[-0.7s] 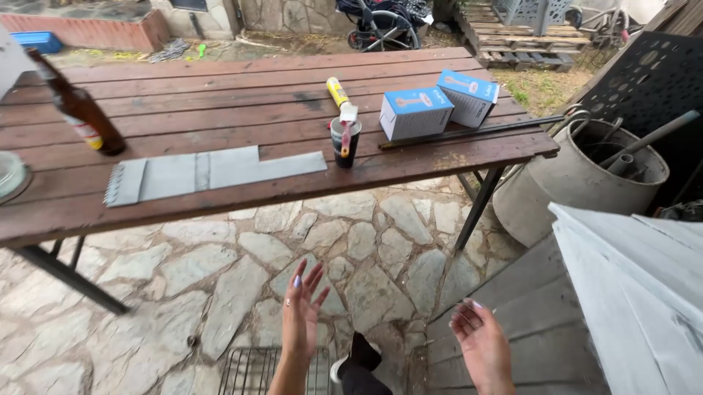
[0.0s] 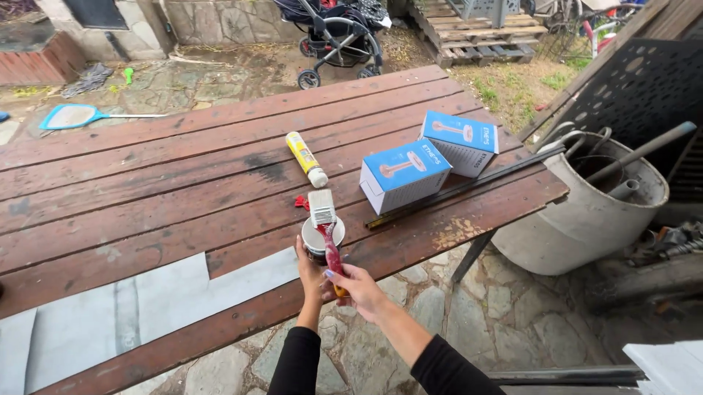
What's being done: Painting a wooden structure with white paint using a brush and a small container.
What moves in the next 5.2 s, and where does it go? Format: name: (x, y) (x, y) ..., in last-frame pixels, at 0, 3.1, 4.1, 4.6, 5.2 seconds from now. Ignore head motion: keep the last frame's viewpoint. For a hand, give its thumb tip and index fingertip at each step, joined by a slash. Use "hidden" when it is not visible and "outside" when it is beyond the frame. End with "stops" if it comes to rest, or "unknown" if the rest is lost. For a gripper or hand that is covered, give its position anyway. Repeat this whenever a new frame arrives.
paintbrush with red and yellow handle: (328, 241) outside outside outside outside
black paper cup of white paint: (322, 239) hidden hidden hidden outside
right hand: (326, 274)/(325, 273) outside outside outside outside

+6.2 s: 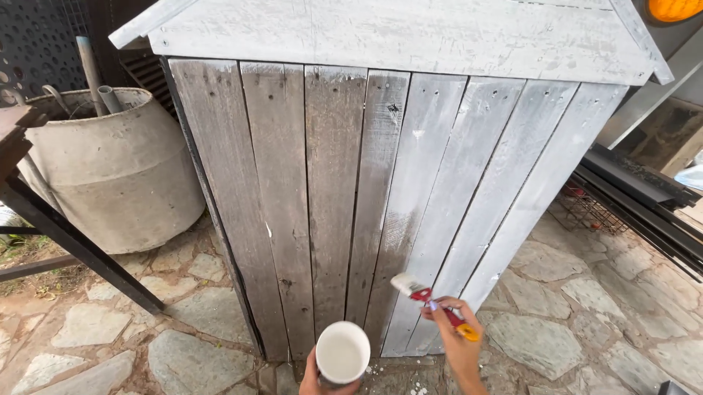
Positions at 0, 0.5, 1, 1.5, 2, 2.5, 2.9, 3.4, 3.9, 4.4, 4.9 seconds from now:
paintbrush with red and yellow handle: (431, 302) (484, 327) (420, 347) (418, 344) (417, 356) (424, 256) (418, 277) (438, 251) (414, 289) (409, 274) (434, 209)
black paper cup of white paint: (342, 355) (366, 341) (376, 344) (373, 343) (364, 335) (356, 331) (350, 331) (350, 331) (352, 331) (348, 331) (343, 329)
left hand: (362, 371)/(323, 339) (379, 366)/(342, 327) (387, 368)/(352, 329) (383, 365)/(347, 328) (381, 360)/(339, 327) (371, 353)/(329, 323) (367, 352)/(325, 324) (366, 355)/(324, 325) (366, 354)/(325, 324) (365, 354)/(322, 325) (362, 352)/(319, 323)
right hand: (434, 313)/(434, 306) (509, 331)/(494, 336) (434, 343)/(425, 345) (434, 352)/(425, 329) (431, 375)/(426, 352) (429, 259)/(427, 253) (417, 287)/(417, 278) (447, 254)/(437, 253) (419, 285)/(413, 283) (418, 283)/(409, 277) (446, 210)/(434, 212)

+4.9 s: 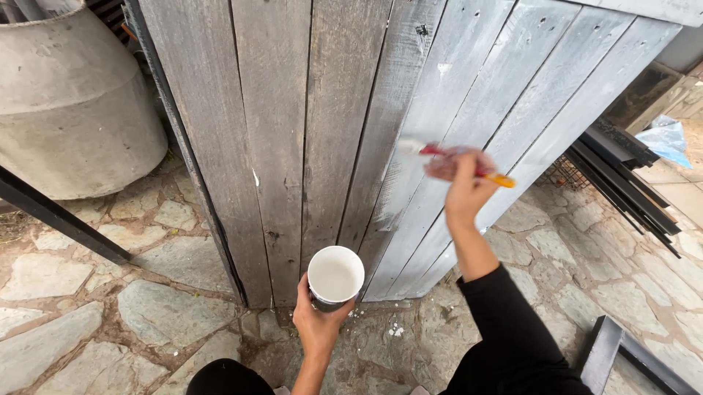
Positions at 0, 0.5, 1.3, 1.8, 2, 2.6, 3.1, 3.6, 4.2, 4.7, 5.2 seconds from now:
paintbrush with red and yellow handle: (445, 155) (415, 206) (381, 262) (454, 233) (399, 255) (372, 296) (393, 317) (402, 233) (415, 196) (393, 244) (429, 165)
black paper cup of white paint: (334, 278) (334, 277) (332, 278) (345, 277) (351, 279) (352, 278) (360, 284) (341, 275) stops
left hand: (353, 300)/(309, 271) (353, 299)/(308, 271) (350, 298)/(305, 270) (355, 299)/(314, 268) (361, 299)/(320, 270) (365, 305)/(326, 269) (367, 312)/(334, 271) (352, 301)/(316, 266) stops
right hand: (459, 156)/(444, 158) (415, 222)/(418, 209) (381, 266)/(378, 257) (462, 222)/(452, 232) (401, 251)/(402, 256) (384, 305)/(372, 302) (405, 335)/(397, 330) (405, 241)/(400, 233) (415, 204)/(414, 196) (397, 257)/(394, 253) (430, 181)/(432, 176)

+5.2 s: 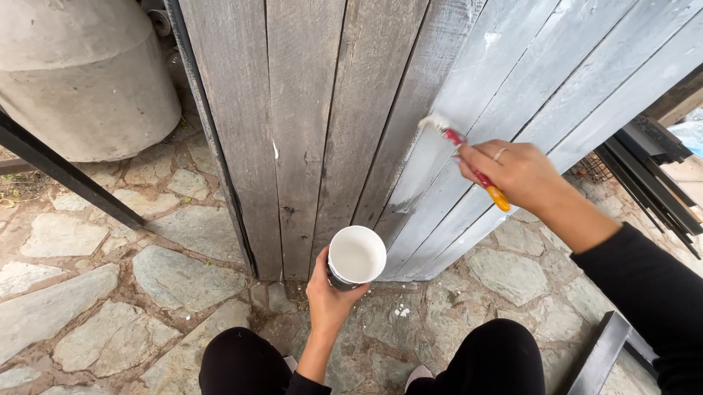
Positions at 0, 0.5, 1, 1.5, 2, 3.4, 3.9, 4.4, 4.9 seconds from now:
paintbrush with red and yellow handle: (461, 148) (404, 232) (481, 158) (420, 204) (545, 50) (587, 29) (399, 243) (474, 223) (378, 247)
right hand: (460, 165)/(464, 160) (408, 243)/(408, 238) (473, 184)/(481, 170) (423, 208)/(425, 216) (550, 89)/(538, 69) (590, 26)/(586, 23) (395, 246)/(394, 247) (469, 209)/(468, 215) (376, 256)/(377, 252)

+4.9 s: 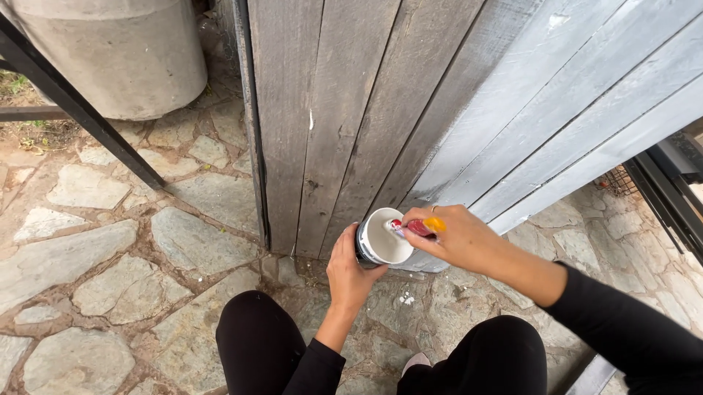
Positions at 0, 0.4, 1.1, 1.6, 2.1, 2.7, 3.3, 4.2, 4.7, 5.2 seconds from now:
paintbrush with red and yellow handle: (406, 227) (403, 244) (427, 257) (449, 291) (425, 233) (418, 234) (423, 233) (487, 191) (424, 241) (485, 170)
left hand: (384, 267)/(357, 225) (387, 270)/(360, 225) (390, 265)/(360, 224) (396, 259)/(362, 223) (384, 257)/(348, 218) stops
right hand: (403, 235)/(404, 232) (412, 252)/(401, 248) (439, 273)/(425, 261) (458, 304)/(449, 295) (432, 245)/(427, 235) (426, 246)/(419, 233) (430, 245)/(424, 232) (482, 204)/(482, 194) (427, 252)/(422, 240) (478, 180)/(482, 197)

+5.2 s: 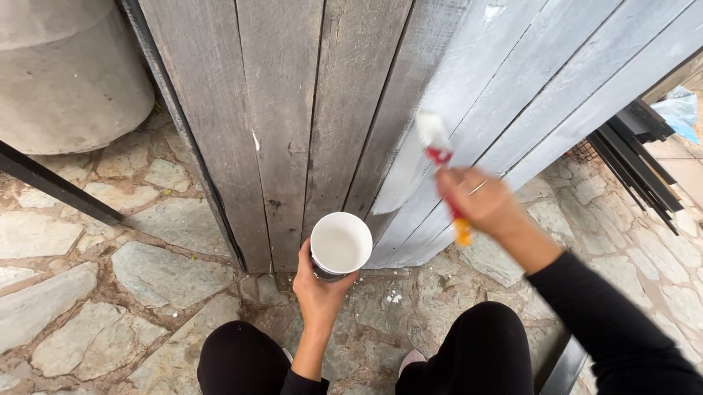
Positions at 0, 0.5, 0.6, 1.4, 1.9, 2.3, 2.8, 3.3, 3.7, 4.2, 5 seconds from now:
paintbrush with red and yellow handle: (443, 168) (407, 197) (446, 158) (386, 261) (395, 253) (441, 209) (378, 258) (420, 226) (374, 264) (403, 235) (440, 184)
black paper cup of white paint: (339, 246) (330, 243) (332, 244) (326, 251) (334, 251) (335, 253) (336, 250) (336, 252) (335, 251) (335, 251) (334, 245)
left hand: (357, 270)/(313, 238) (348, 269)/(302, 235) (349, 269)/(302, 236) (344, 274)/(297, 244) (351, 275)/(304, 243) (353, 276)/(305, 244) (353, 273)/(306, 243) (352, 275)/(306, 243) (354, 273)/(304, 244) (352, 274)/(302, 244) (352, 270)/(303, 238)
right hand: (437, 179)/(444, 196) (410, 208)/(405, 202) (442, 167)/(433, 152) (392, 272)/(385, 261) (404, 263)/(393, 252) (436, 217)/(440, 215) (380, 272)/(373, 261) (420, 238)/(416, 230) (377, 277)/(368, 261) (400, 242)/(404, 238) (440, 194)/(438, 189)

